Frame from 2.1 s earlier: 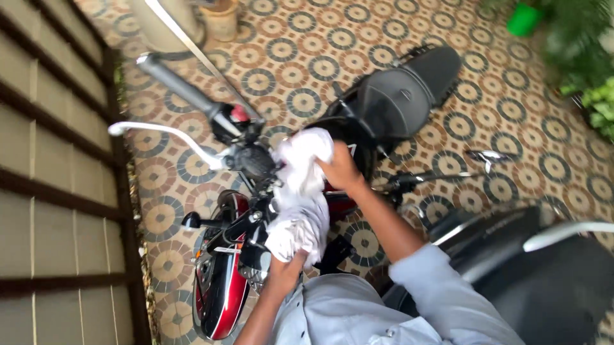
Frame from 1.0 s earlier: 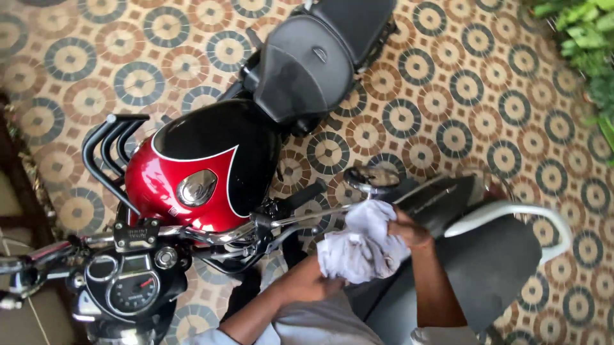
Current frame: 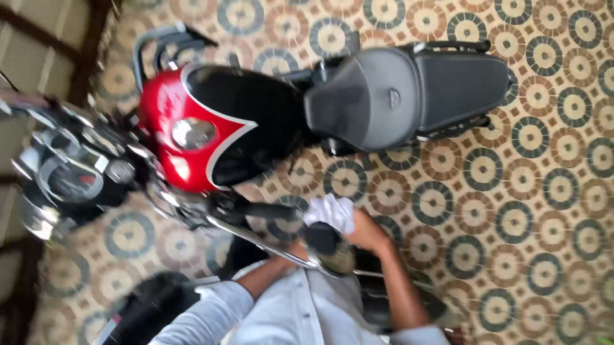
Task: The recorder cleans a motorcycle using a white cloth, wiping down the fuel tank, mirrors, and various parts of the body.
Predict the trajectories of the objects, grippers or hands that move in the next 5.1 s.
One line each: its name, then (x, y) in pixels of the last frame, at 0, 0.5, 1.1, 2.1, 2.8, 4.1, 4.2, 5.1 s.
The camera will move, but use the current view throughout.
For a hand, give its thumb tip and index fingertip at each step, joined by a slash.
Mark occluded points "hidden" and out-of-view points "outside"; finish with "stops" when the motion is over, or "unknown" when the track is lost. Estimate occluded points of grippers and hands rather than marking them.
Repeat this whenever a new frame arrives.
white cloth: (329, 211) (358, 216) (445, 196) outside outside (564, 209) (547, 218) (431, 175)
left hand: (326, 253)/(331, 245) (362, 236)/(363, 219) (439, 213)/(435, 193) outside outside (545, 222)/(541, 209) (535, 226)/(525, 216) (433, 197)/(420, 196)
right hand: (343, 229)/(338, 219) (374, 229)/(372, 213) (465, 206)/(464, 196) outside outside outside/(580, 196) (601, 215)/(553, 203) (451, 151)/(441, 155)

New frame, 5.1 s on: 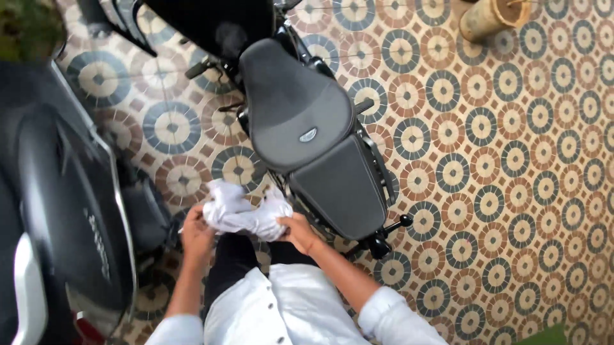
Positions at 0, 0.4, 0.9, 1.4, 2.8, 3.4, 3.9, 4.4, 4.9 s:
white cloth: (246, 212) (283, 199) (281, 198) (280, 198) (270, 186) (273, 184) (263, 180) (269, 187) (267, 181)
left hand: (220, 223)/(214, 208) (282, 191)/(276, 179) (281, 180)/(274, 181) (277, 179)/(266, 177) (265, 169)/(257, 171) (280, 171)/(263, 166) (270, 165)/(265, 165) (279, 178)/(278, 178) (271, 173)/(272, 174)
right hand: (279, 219)/(273, 215) (285, 210)/(284, 201) (278, 208)/(283, 196) (278, 211)/(277, 200) (263, 207)/(264, 197) (259, 213)/(260, 192) (259, 193)/(265, 184) (260, 205)/(264, 187) (263, 206)/(268, 187)

